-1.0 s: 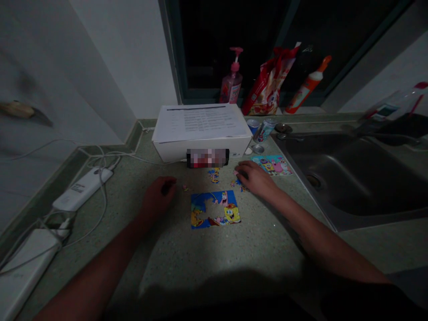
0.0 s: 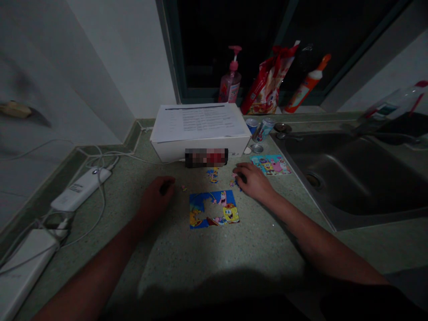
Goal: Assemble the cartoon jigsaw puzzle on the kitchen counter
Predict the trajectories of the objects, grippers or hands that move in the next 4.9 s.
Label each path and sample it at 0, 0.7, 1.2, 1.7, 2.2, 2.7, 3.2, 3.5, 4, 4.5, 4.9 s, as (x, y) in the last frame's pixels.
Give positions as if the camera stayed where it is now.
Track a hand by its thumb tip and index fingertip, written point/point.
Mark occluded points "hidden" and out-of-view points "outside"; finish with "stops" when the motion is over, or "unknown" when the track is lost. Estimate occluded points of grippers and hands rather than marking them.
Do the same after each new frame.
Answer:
small pink jigsaw piece: (234, 173) (234, 173) (234, 174) (233, 176) (229, 179) (218, 205) (220, 205) (220, 205) (217, 208) (218, 206) (219, 205)
left hand: (172, 185)/(173, 182) (172, 186)/(173, 182) (173, 186)/(174, 182) (173, 186)/(174, 182) (175, 188)/(176, 183) (209, 208)/(214, 206) (213, 208)/(219, 207) (213, 208)/(218, 208) (210, 209)/(214, 209) (213, 207)/(219, 206) (213, 206)/(218, 205)
right hand: (238, 176)/(233, 173) (237, 176)/(234, 177) (233, 176)/(232, 175) (235, 178)/(232, 175) (232, 180)/(233, 181) (217, 205)/(221, 203) (219, 207)/(224, 204) (219, 208)/(224, 206) (233, 195)/(230, 196) (233, 198)/(230, 201) (232, 200)/(230, 203)

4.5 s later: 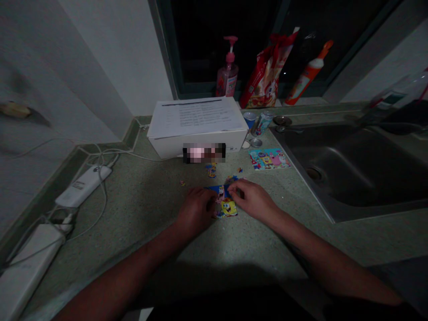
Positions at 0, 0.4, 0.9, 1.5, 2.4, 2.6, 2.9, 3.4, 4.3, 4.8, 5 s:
left hand: (211, 201)/(217, 200) (212, 200)/(217, 199) (212, 201)/(218, 200) (212, 201)/(218, 200) (168, 182)/(168, 179) stops
right hand: (231, 193)/(228, 195) (231, 194)/(228, 197) (230, 194)/(229, 198) (230, 195)/(228, 198) (227, 198)/(223, 199) (227, 199)/(222, 200) (225, 200)/(220, 201) (223, 202)/(218, 202) (225, 199)/(217, 197) (224, 201)/(217, 201) (226, 198)/(218, 196)

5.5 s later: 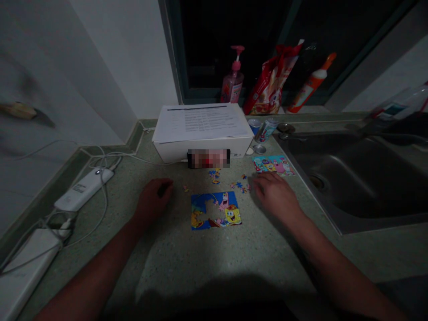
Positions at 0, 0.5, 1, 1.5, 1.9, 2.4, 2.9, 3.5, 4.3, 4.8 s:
left hand: (170, 186)/(171, 183) (171, 187)/(171, 184) (171, 187)/(171, 184) (171, 187)/(172, 184) (171, 187)/(172, 184) (171, 187)/(172, 184) (171, 186)/(172, 184) (171, 187)/(172, 184) (171, 187)/(172, 184) (183, 191)/(185, 187)
right hand: (256, 184)/(250, 183) (251, 190)/(247, 185) (251, 189)/(247, 186) (252, 189)/(247, 184) (253, 190)/(247, 186) (254, 190)/(248, 187) (245, 191)/(242, 189) (246, 192)/(242, 190) (242, 190)/(236, 186) (242, 190)/(237, 187)

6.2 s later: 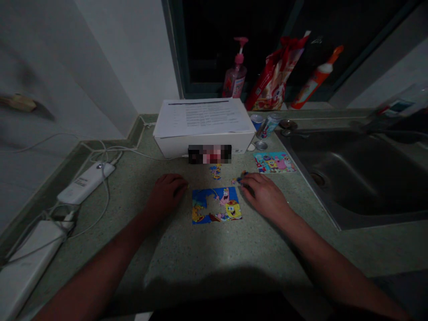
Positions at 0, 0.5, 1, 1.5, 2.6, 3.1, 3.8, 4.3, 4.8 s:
right hand: (243, 187)/(238, 184) (243, 187)/(237, 183) (243, 187)/(238, 184) (244, 186)/(239, 183) (237, 182)/(234, 179) (236, 181)/(232, 180) (236, 181)/(232, 178) (238, 183)/(234, 180) (236, 182)/(230, 178)

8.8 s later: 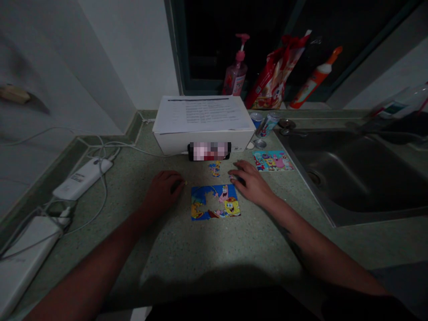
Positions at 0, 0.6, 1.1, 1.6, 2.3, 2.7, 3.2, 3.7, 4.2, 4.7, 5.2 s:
small multicolored jigsaw piece: (231, 177) (231, 177) (228, 186) (224, 193) (221, 202) (221, 203) (221, 203) (223, 200) (224, 201) stops
left hand: (182, 183)/(183, 182) (182, 183)/(184, 182) (192, 192)/(196, 191) (222, 202)/(227, 199) (218, 207)/(221, 207) (218, 207)/(221, 209) (219, 208)/(221, 211) (220, 201)/(224, 199) (218, 205)/(227, 202) (222, 208)/(228, 202) (221, 209)/(229, 202)
right hand: (233, 179)/(228, 174) (234, 178)/(232, 177) (230, 188)/(229, 188) (223, 197)/(226, 195) (230, 194)/(228, 196) (231, 195)/(229, 197) (231, 191)/(230, 196) (224, 201)/(228, 204) (226, 201)/(229, 203) (223, 205)/(222, 200) (223, 206)/(222, 202)

